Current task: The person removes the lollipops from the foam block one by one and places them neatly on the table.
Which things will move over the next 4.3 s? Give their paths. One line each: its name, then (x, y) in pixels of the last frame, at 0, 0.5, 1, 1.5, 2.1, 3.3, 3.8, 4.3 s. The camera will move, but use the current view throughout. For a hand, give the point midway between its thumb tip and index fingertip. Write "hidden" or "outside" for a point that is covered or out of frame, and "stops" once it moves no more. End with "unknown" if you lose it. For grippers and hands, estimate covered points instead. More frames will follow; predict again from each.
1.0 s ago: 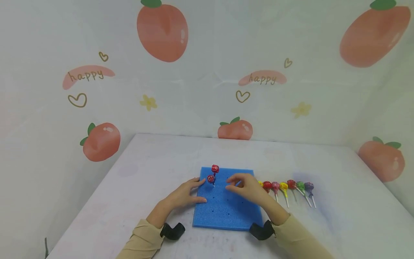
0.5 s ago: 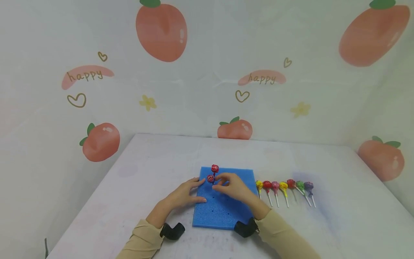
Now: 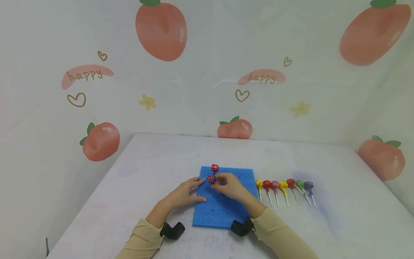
purple wrapped lollipop: (211, 180) (213, 180) (215, 177) (222, 177) (232, 176) (249, 176) (258, 175) (268, 174)
right hand: (210, 185) (209, 186) (212, 182) (220, 183) (230, 182) (247, 182) (256, 182) (266, 181)

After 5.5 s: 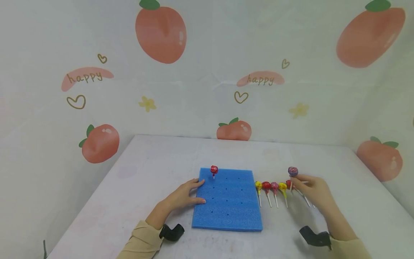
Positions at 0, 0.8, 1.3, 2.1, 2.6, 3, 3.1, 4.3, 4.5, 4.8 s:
purple wrapped lollipop: (293, 173) (310, 173) (315, 176) (317, 183) (317, 185) (317, 185) stops
right hand: (293, 180) (310, 180) (318, 182) (321, 189) (320, 191) (320, 192) (320, 192) (321, 191) (321, 188) (313, 181)

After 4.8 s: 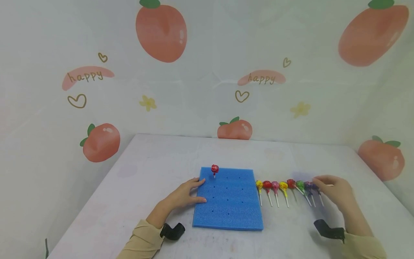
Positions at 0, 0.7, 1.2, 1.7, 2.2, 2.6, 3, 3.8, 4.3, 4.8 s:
red wrapped lollipop: (215, 170) (215, 170) (215, 170) (215, 170) (214, 170) (216, 170) (219, 167) (229, 168) (239, 170) (250, 171)
right hand: (314, 180) (263, 170) (233, 172) (217, 174) (211, 175) (211, 175) (214, 172) (225, 174) (235, 176) (246, 178)

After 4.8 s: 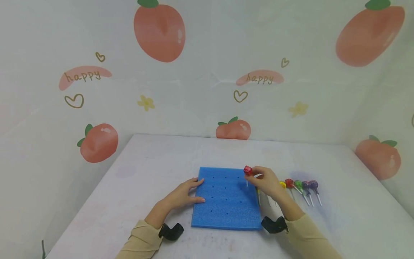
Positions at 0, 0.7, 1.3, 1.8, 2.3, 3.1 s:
red wrapped lollipop: (248, 171) (262, 171) (276, 171) (290, 170) (298, 171) hidden
right hand: (244, 177) (259, 177) (272, 177) (286, 176) (295, 176) unknown

